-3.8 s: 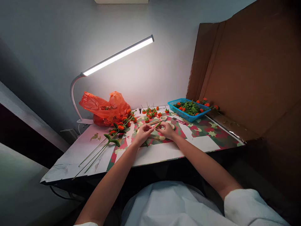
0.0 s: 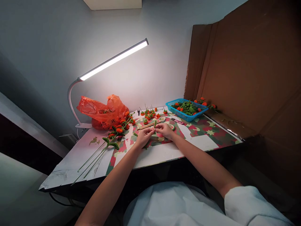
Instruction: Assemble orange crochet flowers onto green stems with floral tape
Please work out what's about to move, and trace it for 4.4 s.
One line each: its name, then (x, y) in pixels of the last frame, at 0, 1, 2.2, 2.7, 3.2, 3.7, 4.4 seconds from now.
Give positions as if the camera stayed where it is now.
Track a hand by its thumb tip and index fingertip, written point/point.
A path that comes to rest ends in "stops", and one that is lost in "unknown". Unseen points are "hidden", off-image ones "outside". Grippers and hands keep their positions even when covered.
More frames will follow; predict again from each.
left hand: (155, 131)/(155, 132) (155, 133)/(155, 135) (155, 130)/(155, 132) (154, 131)/(155, 133) (153, 130)/(155, 130) (154, 125)/(153, 127) (155, 120)/(152, 124)
right hand: (153, 130)/(154, 130) (153, 131)/(156, 132) (154, 129)/(156, 131) (154, 130)/(155, 131) (154, 127)/(154, 128) (153, 126)/(152, 127) (157, 123)/(156, 124)

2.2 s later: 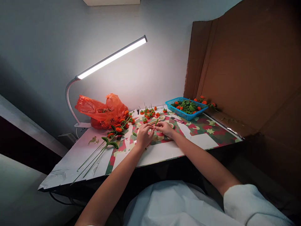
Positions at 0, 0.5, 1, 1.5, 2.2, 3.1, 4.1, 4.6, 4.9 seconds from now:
left hand: (155, 129)/(155, 131) (153, 130)/(154, 132) (153, 129)/(155, 129) (153, 124)/(152, 126) (154, 119)/(152, 123) (155, 122)/(155, 123) stops
right hand: (153, 127)/(156, 130) (154, 129)/(155, 130) (154, 126)/(153, 126) (153, 125)/(151, 126) (156, 122)/(155, 123) (155, 125)/(154, 126) (155, 125)/(156, 128) stops

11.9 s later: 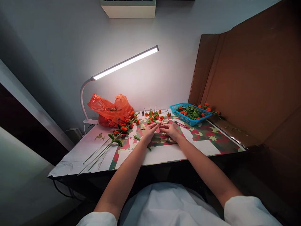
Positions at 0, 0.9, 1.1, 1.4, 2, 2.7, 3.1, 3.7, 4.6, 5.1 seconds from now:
left hand: (160, 125)/(161, 125) (161, 126)/(160, 126) (161, 126)/(159, 127) (160, 127)/(158, 127) (160, 128)/(158, 128) (157, 124)/(155, 125) (158, 125)/(156, 125) (161, 128)/(162, 128) (162, 130)/(162, 132) (162, 129)/(161, 128)

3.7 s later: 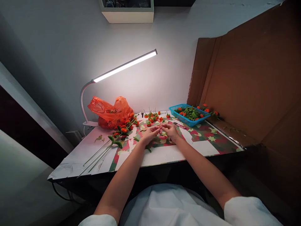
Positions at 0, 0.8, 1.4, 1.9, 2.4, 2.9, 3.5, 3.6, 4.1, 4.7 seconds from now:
short green stem piece: (160, 127) (162, 128) (161, 126) (159, 127) (159, 127) (186, 110) hidden hidden hidden hidden
long fuzzy green strip: (138, 141) (138, 141) (138, 141) (138, 141) (138, 141) (138, 141) (140, 144) (140, 143) (145, 127) (145, 129)
left hand: (160, 129)/(162, 129) (162, 131)/(161, 132) (162, 130)/(161, 129) (159, 127)/(159, 127) (159, 127)/(157, 128) (160, 130)/(158, 125) (134, 135)/(136, 135) (134, 139)/(136, 139) (147, 130)/(144, 126) (143, 126)/(144, 126)
right hand: (160, 127)/(160, 127) (162, 126)/(161, 126) (161, 126)/(159, 127) (159, 130)/(157, 130) (160, 129)/(157, 129) (184, 111)/(183, 110) (157, 128)/(159, 129) (144, 141)/(148, 140) (148, 130)/(150, 132) (152, 127)/(153, 127)

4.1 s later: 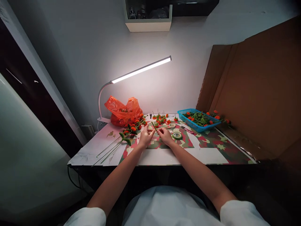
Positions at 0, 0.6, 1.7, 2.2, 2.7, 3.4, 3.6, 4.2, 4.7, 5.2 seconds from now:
left hand: (155, 131)/(153, 127) (152, 126)/(152, 127) (159, 131)/(159, 134) (160, 133)/(160, 137) (160, 133)/(160, 135) (159, 134)/(159, 129) (159, 133)/(158, 130) (158, 131)/(158, 131) (157, 131)/(157, 133) (161, 133)/(160, 138)
right hand: (156, 130)/(157, 133) (161, 128)/(161, 128) (159, 129)/(160, 129) (159, 130)/(159, 131) (159, 129)/(158, 130) (163, 126)/(164, 126) (163, 126)/(163, 126) (164, 125)/(165, 125) (164, 125)/(164, 126) (160, 128)/(160, 130)

